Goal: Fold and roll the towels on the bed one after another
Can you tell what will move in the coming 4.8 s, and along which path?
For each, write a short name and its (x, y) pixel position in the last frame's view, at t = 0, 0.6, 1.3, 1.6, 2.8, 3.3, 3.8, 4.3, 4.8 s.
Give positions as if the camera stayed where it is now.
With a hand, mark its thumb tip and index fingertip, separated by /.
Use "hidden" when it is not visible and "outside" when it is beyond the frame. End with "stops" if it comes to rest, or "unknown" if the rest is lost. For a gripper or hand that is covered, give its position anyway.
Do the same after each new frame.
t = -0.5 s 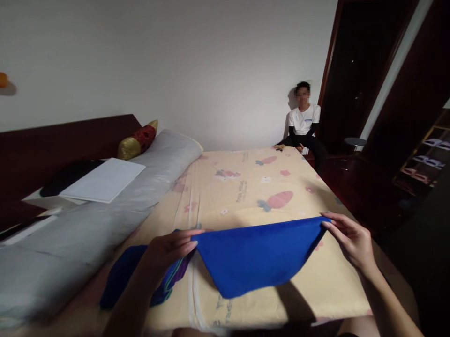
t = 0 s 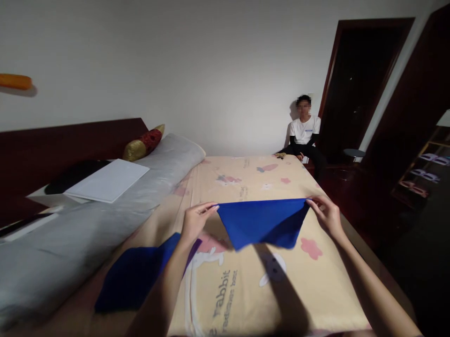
blue towel: (264, 223) (270, 270) stops
left hand: (219, 209)/(217, 206) (237, 319)/(237, 317) (251, 296)/(251, 277) (257, 290)/(257, 271) (245, 279)/(243, 263) (261, 272)/(261, 257) (266, 261)/(269, 247) (257, 248)/(256, 236) (249, 241)/(247, 232)
right hand: (308, 202)/(308, 203) (310, 297)/(316, 303) (292, 291)/(295, 272) (288, 285)/(287, 270) (292, 277)/(293, 262) (276, 271)/(273, 257) (271, 261)/(267, 249) (273, 247)/(272, 236) (282, 239)/(284, 230)

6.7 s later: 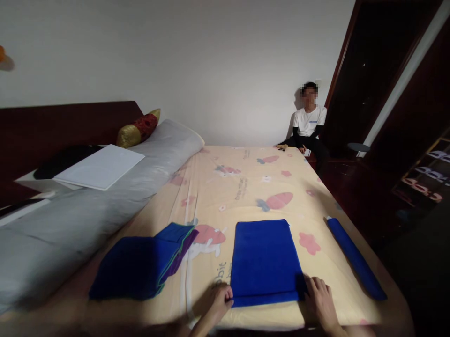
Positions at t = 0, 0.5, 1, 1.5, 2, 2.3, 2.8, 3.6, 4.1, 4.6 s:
left hand: (228, 303)/(231, 301) (234, 303)/(243, 286) (243, 318)/(251, 296) (232, 312)/(245, 298) (225, 307)/(239, 298) (225, 309)/(234, 303) (223, 299)/(227, 294) (260, 310)/(266, 296) (240, 306)/(251, 294) (235, 302)/(243, 284)
right hand: (306, 292)/(301, 279) (254, 331)/(242, 305) (272, 321)/(261, 299) (309, 313)/(299, 295) (309, 300)/(297, 292) (308, 303)/(301, 302) (306, 293)/(299, 280) (281, 297)/(274, 285) (289, 304)/(283, 291) (297, 297)/(296, 278)

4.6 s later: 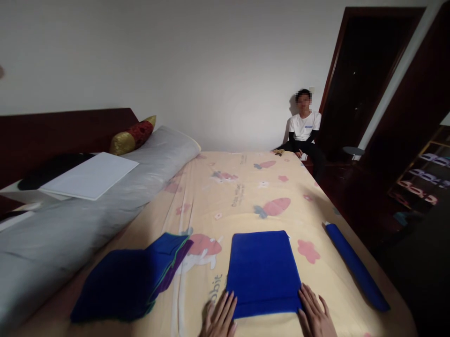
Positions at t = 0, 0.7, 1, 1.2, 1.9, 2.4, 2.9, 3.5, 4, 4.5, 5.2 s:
left hand: (231, 319)/(240, 299) (246, 307)/(253, 287) (252, 302)/(256, 282) (236, 301)/(240, 282) (228, 316)/(239, 304) (231, 311)/(238, 296) (237, 307)/(241, 286) (246, 298)/(248, 279) (258, 301)/(263, 282) (251, 297)/(257, 277) (257, 290)/(262, 272)
right hand: (298, 311)/(297, 290) (281, 306)/(280, 285) (276, 301)/(275, 280) (291, 300)/(291, 279) (303, 316)/(297, 300) (303, 301)/(295, 291) (290, 302)/(289, 283) (280, 293)/(279, 276) (269, 301)/(266, 283) (280, 293)/(280, 275) (266, 290)/(263, 274)

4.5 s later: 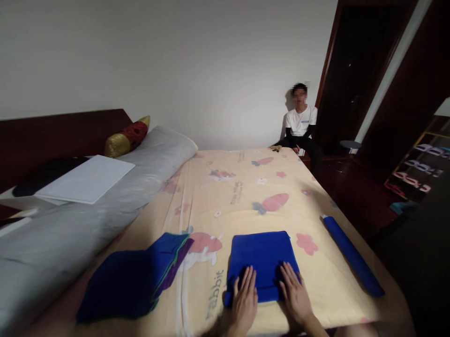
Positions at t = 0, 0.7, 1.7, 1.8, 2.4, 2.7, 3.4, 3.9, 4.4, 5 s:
left hand: (251, 290)/(257, 271) (258, 283)/(262, 266) (232, 307)/(240, 291) (232, 302)/(241, 287) (256, 298)/(261, 277) (240, 287)/(240, 270) (242, 281)/(243, 265) (247, 274)/(246, 258) (234, 307)/(241, 290) (235, 291)/(242, 279)
right hand: (280, 285)/(279, 268) (266, 283)/(262, 267) (298, 299)/(289, 286) (297, 293)/(289, 284) (277, 296)/(268, 278) (285, 280)/(284, 265) (287, 273)/(289, 259) (283, 267)/(285, 254) (300, 302)/(289, 283) (297, 284)/(291, 281)

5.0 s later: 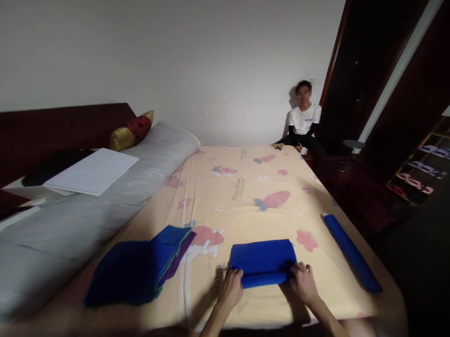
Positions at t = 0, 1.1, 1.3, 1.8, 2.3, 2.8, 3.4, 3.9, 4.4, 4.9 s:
left hand: (235, 283)/(243, 272) (259, 270)/(260, 257) (243, 267)/(242, 254) (230, 291)/(236, 272) (230, 280)/(237, 273) (254, 271)/(256, 258) (235, 278)/(237, 263) (233, 275)/(239, 267) (258, 279)/(262, 258) (239, 276)/(243, 258)
right hand: (296, 278)/(290, 275) (267, 267)/(265, 255) (284, 260)/(284, 249) (298, 286)/(291, 269) (297, 275)/(291, 270) (273, 268)/(271, 257) (294, 272)/(290, 257) (295, 273)/(290, 264) (272, 278)/(265, 258) (289, 273)/(282, 256)

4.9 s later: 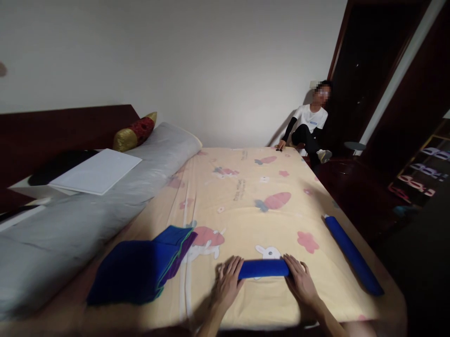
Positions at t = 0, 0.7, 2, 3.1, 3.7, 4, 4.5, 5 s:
blue towel: (264, 269) (272, 269) (342, 211) (335, 251) (339, 253) stops
blue towel: (136, 269) (136, 269) (136, 269) (137, 264) (215, 230) (296, 287) (295, 293) (278, 267)
left hand: (240, 276)/(244, 258) (248, 286)/(251, 273) (269, 298)/(270, 283) (151, 265)/(148, 268) (219, 227)/(217, 226) (277, 270)/(274, 274) (265, 272)/(264, 270) (247, 259)/(250, 253)
right hand: (289, 275)/(283, 257) (292, 266)/(289, 254) (354, 219)/(362, 214) (351, 285)/(354, 267) (322, 272)/(318, 264) (281, 290)/(277, 280) (284, 282)/(278, 286) (309, 257)/(305, 263)

